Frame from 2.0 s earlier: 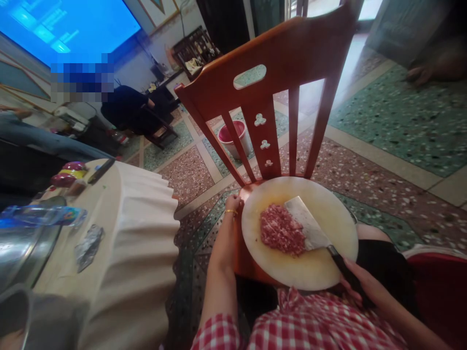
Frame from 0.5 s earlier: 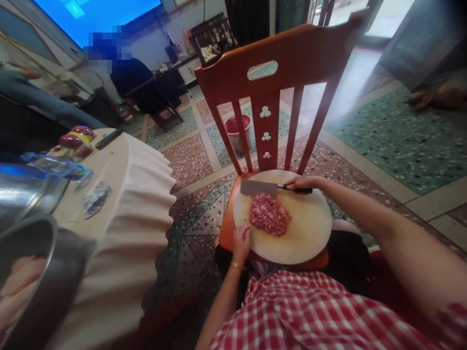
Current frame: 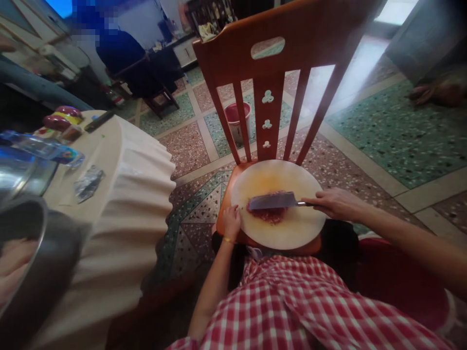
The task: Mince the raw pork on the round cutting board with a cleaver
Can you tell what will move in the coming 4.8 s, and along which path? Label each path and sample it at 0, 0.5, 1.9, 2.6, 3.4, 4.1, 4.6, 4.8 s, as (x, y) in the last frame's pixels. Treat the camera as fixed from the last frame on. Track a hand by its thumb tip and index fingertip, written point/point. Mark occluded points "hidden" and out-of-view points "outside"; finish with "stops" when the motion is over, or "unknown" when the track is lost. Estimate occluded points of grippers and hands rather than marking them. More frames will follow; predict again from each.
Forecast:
steel cleaver with black handle: (279, 201) (282, 188) (267, 209) (270, 213) (278, 202) (287, 204) (289, 187) (281, 207)
left hand: (237, 212)/(238, 207) (247, 206)/(247, 206) (252, 225)/(255, 223) (253, 222)/(254, 221) (254, 223)/(256, 222) (255, 223)/(256, 222) (253, 222)/(254, 221) (230, 200)/(232, 198)
right hand: (316, 206)/(301, 200) (307, 228)/(304, 211) (287, 234)/(280, 218) (291, 234)/(284, 219) (302, 232)/(296, 216) (309, 231)/(304, 216) (311, 233)/(309, 215) (305, 234)/(300, 221)

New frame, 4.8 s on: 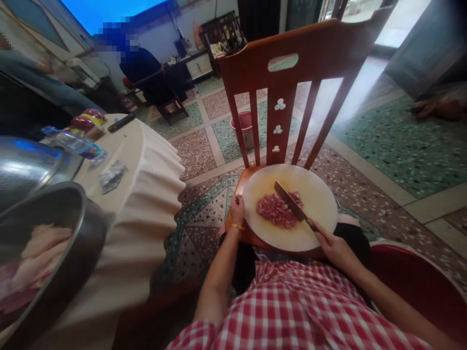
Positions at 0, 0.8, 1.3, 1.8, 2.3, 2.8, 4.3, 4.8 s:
steel cleaver with black handle: (293, 206) (289, 207) (292, 207) (288, 189) (288, 201) (289, 211) (281, 211) (272, 195)
left hand: (242, 199)/(244, 197) (237, 179)/(238, 180) (271, 218)/(275, 213) (264, 224)/(266, 222) stops
right hand: (318, 232)/(313, 220) (315, 234)/(310, 221) (318, 235)/(312, 221) (315, 232)/(310, 215) (314, 233)/(308, 217) (312, 234)/(305, 221) (302, 231)/(294, 217) (303, 235)/(296, 218)

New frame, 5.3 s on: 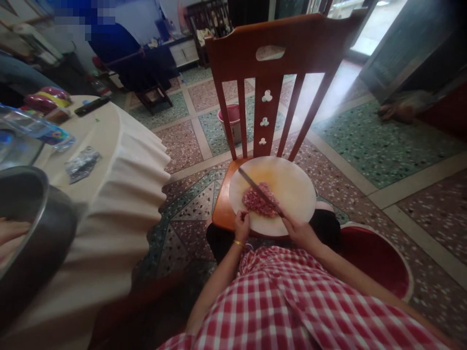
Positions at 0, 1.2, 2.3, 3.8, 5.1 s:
steel cleaver with black handle: (261, 193) (264, 200) (264, 200) (263, 207) (270, 172)
left hand: (247, 214)/(248, 214) (248, 216)/(249, 214) (248, 216)/(249, 215) (237, 212)/(237, 211) (238, 195)/(237, 192)
right hand: (286, 219)/(280, 206) (285, 219)/(279, 207) (287, 221)/(281, 208) (290, 230)/(282, 217) (295, 204)/(290, 192)

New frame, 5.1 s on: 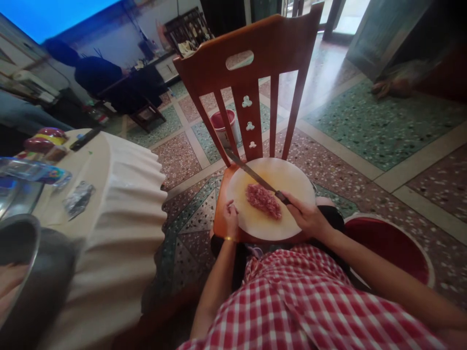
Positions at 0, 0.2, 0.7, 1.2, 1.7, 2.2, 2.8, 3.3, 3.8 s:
steel cleaver with black handle: (258, 179) (263, 197) (258, 187) (253, 170) (258, 200) (259, 199) (285, 228) (283, 221) (267, 190)
pile of minced raw pork: (263, 201) (263, 201) (263, 201) (263, 201) (263, 201) (263, 201) (263, 201) (263, 201) (259, 186)
left hand: (233, 205)/(233, 201) (242, 213)/(244, 211) (245, 213)/(248, 210) (245, 214)/(248, 211) (244, 214)/(247, 212) (242, 214)/(245, 213) (256, 227)/(258, 224) (271, 236)/(272, 230) (249, 196)/(249, 192)
right hand: (287, 209)/(281, 196) (282, 210)/(275, 200) (281, 208)/(275, 196) (281, 210)/(276, 195) (277, 216)/(271, 204) (279, 217)/(273, 206) (320, 232)/(313, 224) (314, 216)/(306, 211) (293, 188)/(289, 186)

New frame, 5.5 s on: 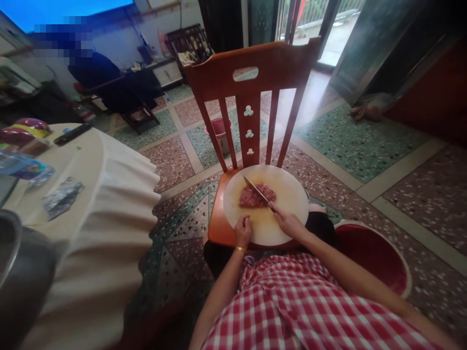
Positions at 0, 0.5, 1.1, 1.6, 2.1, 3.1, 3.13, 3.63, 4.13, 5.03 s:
steel cleaver with black handle: (261, 195) (266, 185) (271, 193) (270, 187) (273, 178) (279, 188) (278, 183) (278, 176) (280, 193) hidden
right hand: (277, 213)/(271, 201) (284, 209)/(279, 196) (289, 212)/(284, 201) (289, 211)/(284, 200) (295, 211)/(291, 198) (297, 210)/(292, 200) (298, 210)/(294, 198) (297, 208)/(294, 195) (299, 211)/(295, 201) unknown

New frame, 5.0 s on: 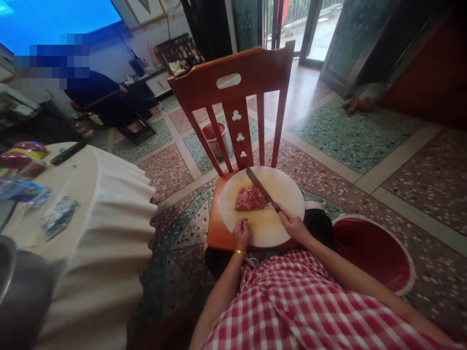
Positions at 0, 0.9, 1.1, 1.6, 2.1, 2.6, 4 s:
steel cleaver with black handle: hidden (248, 179) (257, 201) (249, 193) (250, 206) (253, 211) (250, 209)

